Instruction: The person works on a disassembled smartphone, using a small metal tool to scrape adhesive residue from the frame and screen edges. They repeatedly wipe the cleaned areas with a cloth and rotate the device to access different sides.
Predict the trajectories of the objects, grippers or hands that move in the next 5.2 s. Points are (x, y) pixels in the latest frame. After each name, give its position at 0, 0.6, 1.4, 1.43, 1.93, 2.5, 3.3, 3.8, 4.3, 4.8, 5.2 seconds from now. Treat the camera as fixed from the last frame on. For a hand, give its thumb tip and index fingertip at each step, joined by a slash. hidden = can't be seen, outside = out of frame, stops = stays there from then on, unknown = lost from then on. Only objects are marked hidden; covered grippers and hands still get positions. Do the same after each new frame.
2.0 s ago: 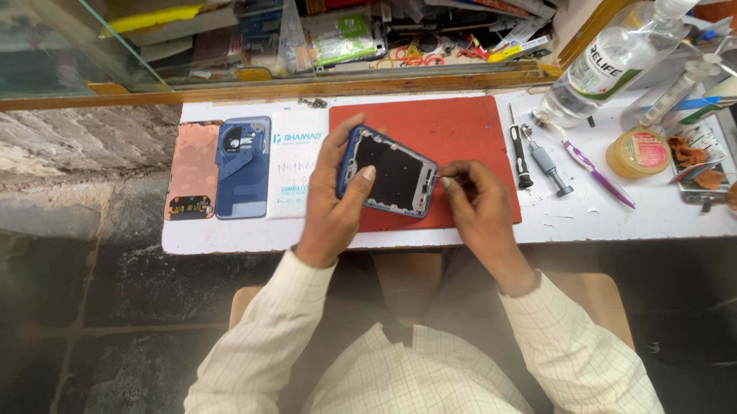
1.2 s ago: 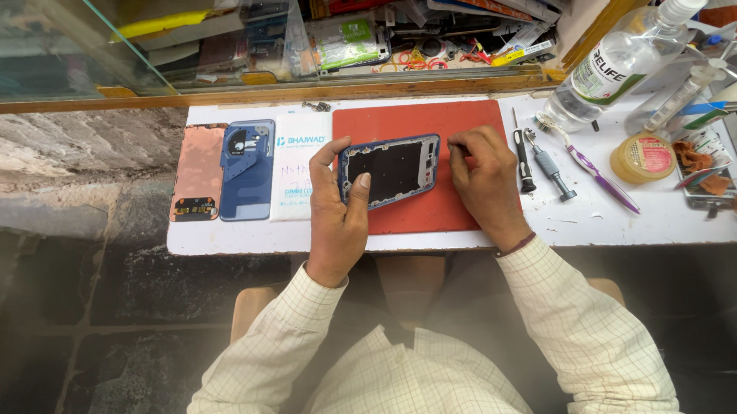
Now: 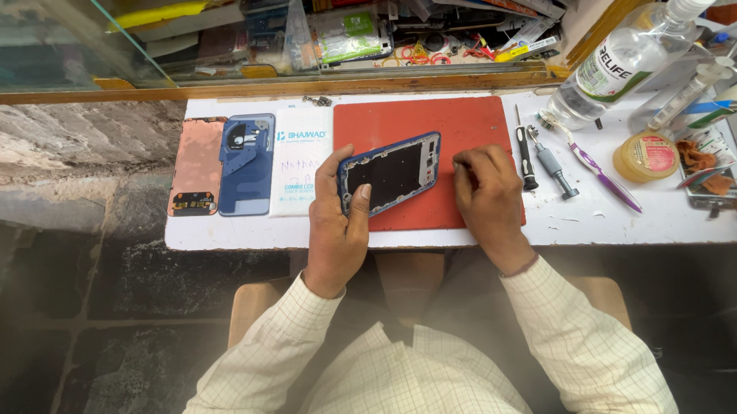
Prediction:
blue smartphone frame: (389, 174) (391, 174) (388, 173) (388, 173) (388, 173) (390, 178) (405, 171) (409, 173) (415, 165) (411, 126) (387, 135)
small metal scraper blade: (453, 168) (446, 162) (444, 170) (444, 170) (445, 169) (438, 186) (450, 155) (437, 175) (423, 187) (408, 199) (424, 181)
left hand: (365, 186)/(348, 150) (366, 187)/(351, 149) (363, 184)/(346, 147) (363, 184)/(346, 147) (364, 185)/(346, 147) (363, 191)/(348, 158) (384, 201)/(376, 192) (388, 201)/(377, 198) (395, 190)/(391, 172) (396, 158)/(383, 147) (394, 165)/(380, 163)
right hand: (458, 166)/(457, 161) (453, 162)/(453, 158) (453, 168)/(451, 163) (452, 168)/(451, 164) (451, 168)/(450, 164) (444, 188)/(443, 184) (453, 158)/(453, 155) (438, 177)/(438, 177) (398, 227)/(402, 227) (409, 205)/(409, 201) (426, 185)/(426, 182)

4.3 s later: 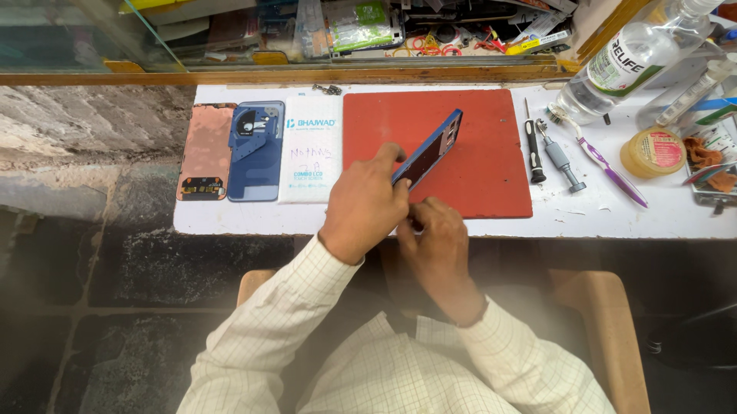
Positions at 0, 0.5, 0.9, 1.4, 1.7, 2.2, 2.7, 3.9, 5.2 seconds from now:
blue smartphone frame: (424, 155) (421, 116) (396, 125) (394, 135) (395, 135) (383, 138) (414, 139) (432, 121) (434, 131)
small metal scraper blade: (430, 178) (415, 190) (431, 173) (406, 198) (397, 203) (398, 203) (450, 162) (441, 104) (411, 75)
left hand: (403, 180)/(399, 162) (405, 148)/(392, 137) (402, 155)/(389, 154) (399, 154)/(387, 155) (395, 141)/(377, 140) (371, 113)/(357, 107) (384, 151)/(375, 141) (398, 43)/(426, 60) (400, 56)/(450, 54)
right hand: (404, 218)/(408, 218) (415, 196)/(416, 192) (433, 177)/(433, 174) (411, 201)/(410, 201) (400, 208)/(403, 207) (403, 205)/(403, 205) (452, 165)/(453, 166) (447, 112)/(449, 103) (417, 80)/(417, 75)

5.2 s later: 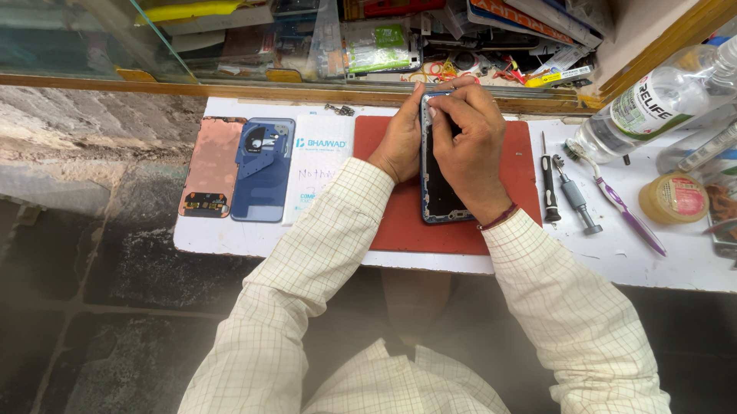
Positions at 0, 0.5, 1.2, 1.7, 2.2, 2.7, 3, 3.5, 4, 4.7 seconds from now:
blue smartphone frame: (447, 156) (450, 155) (450, 152) (452, 155) (452, 155) (449, 156) (443, 172) (443, 183) (464, 164) (430, 125)
small metal scraper blade: (427, 101) (427, 133) (426, 216) (437, 221) (463, 216) hidden hidden hidden hidden hidden
left hand: (417, 80)/(468, 80) (416, 76)/(468, 77) (416, 78)/(470, 77) (418, 77)/(472, 78) (420, 78)/(474, 79) (416, 75)/(473, 82) (413, 73)/(474, 101) (436, 85)/(490, 148) (410, 71)/(467, 105) (347, 66)/(421, 55)
right hand: (433, 107)/(434, 102) (438, 137)/(434, 131) (445, 221)/(431, 213) (455, 232)/(446, 226) (490, 230)/(473, 220) (500, 189)/(482, 186) (452, 169)/(446, 167) (485, 151)/(476, 151) (529, 137)/(520, 126) (485, 170)/(486, 164)

